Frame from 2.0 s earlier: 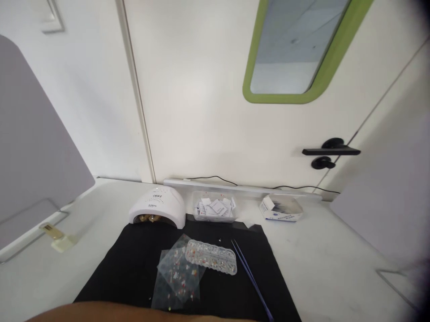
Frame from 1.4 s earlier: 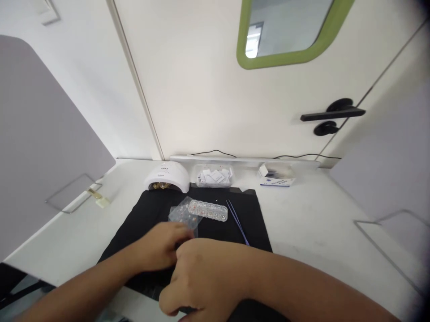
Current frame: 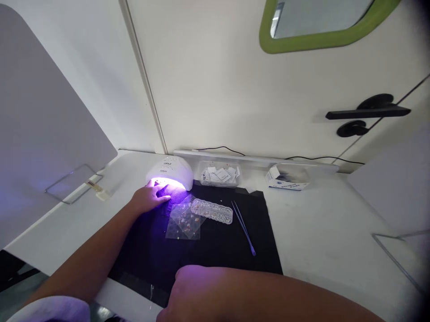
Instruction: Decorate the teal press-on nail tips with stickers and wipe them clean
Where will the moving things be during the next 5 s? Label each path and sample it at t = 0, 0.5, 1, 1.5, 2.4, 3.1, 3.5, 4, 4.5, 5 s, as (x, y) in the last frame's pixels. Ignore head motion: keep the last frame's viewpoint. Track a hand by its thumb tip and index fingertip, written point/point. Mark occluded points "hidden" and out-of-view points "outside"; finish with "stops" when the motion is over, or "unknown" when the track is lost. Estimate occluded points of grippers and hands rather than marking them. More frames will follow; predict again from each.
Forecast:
wooden holder with teal nail tips: hidden hidden hidden (149, 205) (146, 212) (148, 222) (155, 219) (147, 215) (131, 210) (131, 212)
wooden holder with teal nail tips: hidden hidden hidden (142, 201) (140, 206) (145, 212) (145, 212) (140, 211) (125, 206) (119, 206)
left hand: (170, 196)/(166, 182) (170, 196)/(170, 184) (160, 206)/(164, 196) (135, 232)/(144, 220) (130, 224)/(127, 224) (131, 243)/(130, 235) (144, 235)/(140, 237) (139, 230)/(133, 236) (121, 225)/(117, 229) (120, 228)/(116, 229)

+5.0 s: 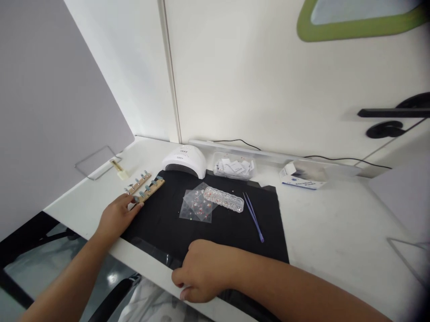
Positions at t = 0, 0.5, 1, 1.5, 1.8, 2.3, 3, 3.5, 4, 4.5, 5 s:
wooden holder with teal nail tips: (150, 191) (200, 233) (213, 245) (218, 245) stops
purple tweezers: (253, 217) (253, 217) (253, 217) (253, 217) (253, 217) (253, 217) (259, 218) (262, 216) (271, 222) (262, 216) (256, 222)
left hand: (141, 203)/(137, 204) (182, 236)/(187, 232) (198, 242)/(202, 238) (200, 242)/(203, 235) (200, 240)/(199, 232) (196, 242)/(200, 234) (195, 202)/(196, 206) (191, 188)/(193, 186) (196, 207)/(200, 188) (194, 201)/(197, 183) (196, 199)/(198, 184)
right hand: (182, 300)/(183, 285) outside (225, 280)/(240, 286) (260, 237)/(253, 232) (267, 213)/(257, 207) (262, 216)/(249, 215) (264, 217)/(258, 222) (267, 215)/(259, 218) (271, 219)/(264, 218) (267, 217)/(258, 218) (261, 221)/(252, 223)

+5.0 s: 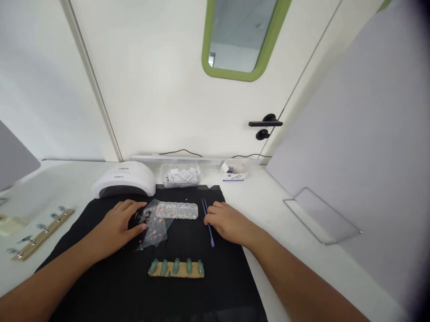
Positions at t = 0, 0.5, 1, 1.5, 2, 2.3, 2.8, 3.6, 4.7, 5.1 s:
small white wipe: hidden (208, 187) (199, 189) (198, 186) (190, 206) (183, 238) (180, 231) (202, 266) (203, 266) (204, 269)
left hand: (145, 222)/(146, 204) (144, 224)/(148, 211) (144, 224)/(149, 212) (142, 229)/(148, 218) (142, 229)/(149, 219) (156, 242)/(165, 218) (178, 237)/(179, 231) (202, 261)/(206, 268) (205, 262)/(203, 267) (206, 267)/(204, 273)
right hand: (214, 221)/(207, 227) (212, 186)/(215, 185) (209, 183)/(212, 181) (197, 189)/(201, 186) (193, 206)/(198, 212) (185, 236)/(195, 246) (204, 245)/(202, 242) outside/(194, 271) outside/(195, 269) outside/(195, 269)

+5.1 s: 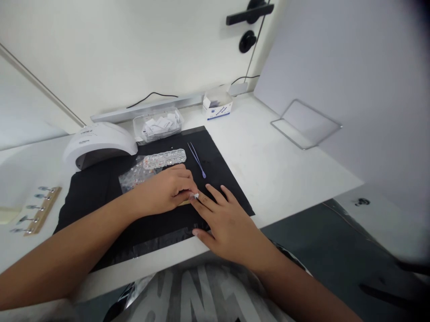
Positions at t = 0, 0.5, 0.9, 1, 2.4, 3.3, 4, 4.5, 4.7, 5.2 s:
small white wipe: (196, 195) (194, 193) (195, 194) (195, 194) (189, 189) (185, 203) (183, 197) (183, 199) (181, 193) (179, 186)
left hand: (195, 192)/(196, 197) (192, 190)/(194, 195) (193, 190)/(194, 195) (192, 189)/(193, 195) (187, 186)/(187, 192) (186, 201)/(191, 202) (181, 193)/(187, 197) (182, 195)/(188, 198) (180, 189)/(183, 192) (178, 182)/(181, 185)
right hand: (195, 229)/(189, 198) (195, 229)/(189, 198) (195, 229)/(189, 197) (195, 229)/(189, 197) (195, 230)/(189, 198) (184, 241)/(182, 209) (179, 235)/(182, 203) (178, 235)/(181, 202) (179, 235)/(181, 203) (179, 239)/(181, 206)

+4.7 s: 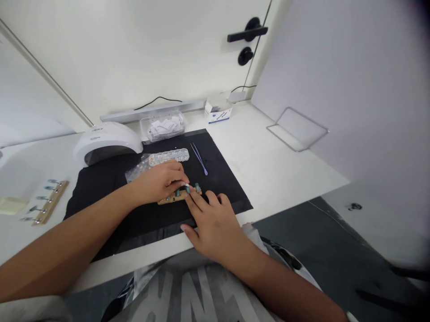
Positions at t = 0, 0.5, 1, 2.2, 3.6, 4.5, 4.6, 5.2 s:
purple tweezers: (199, 158) (199, 158) (199, 158) (208, 136) (200, 143) (206, 148) stops
small white wipe: (186, 185) (185, 179) (176, 165) (169, 156) (154, 125) hidden hidden hidden
left hand: (185, 181)/(188, 185) (184, 175)/(186, 178) (176, 163)/(178, 167) (167, 152)/(171, 157) (156, 121)/(152, 121) (137, 165)/(128, 178) (137, 165)/(129, 178) (137, 167)/(131, 178)
right hand: (183, 223)/(186, 195) (184, 226)/(186, 197) (206, 171)/(215, 174) (213, 138)/(215, 142) (204, 142)/(206, 145) (216, 103)/(218, 101) stops

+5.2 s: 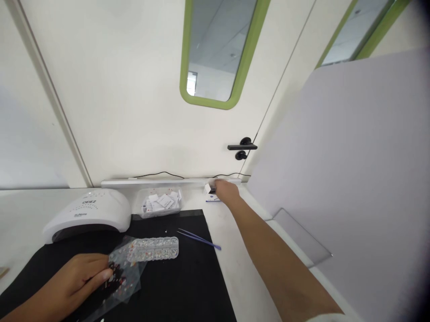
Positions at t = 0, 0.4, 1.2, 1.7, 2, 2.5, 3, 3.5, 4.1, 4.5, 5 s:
white wipe sachet: hidden hidden hidden (216, 188) (185, 243) outside outside outside outside outside outside
right hand: (214, 190)/(217, 187) (221, 191)/(224, 188) (216, 192)/(219, 189) (220, 186)/(222, 187) (194, 227)/(195, 232) outside (112, 309)/(119, 319) (113, 305)/(134, 317) outside outside outside

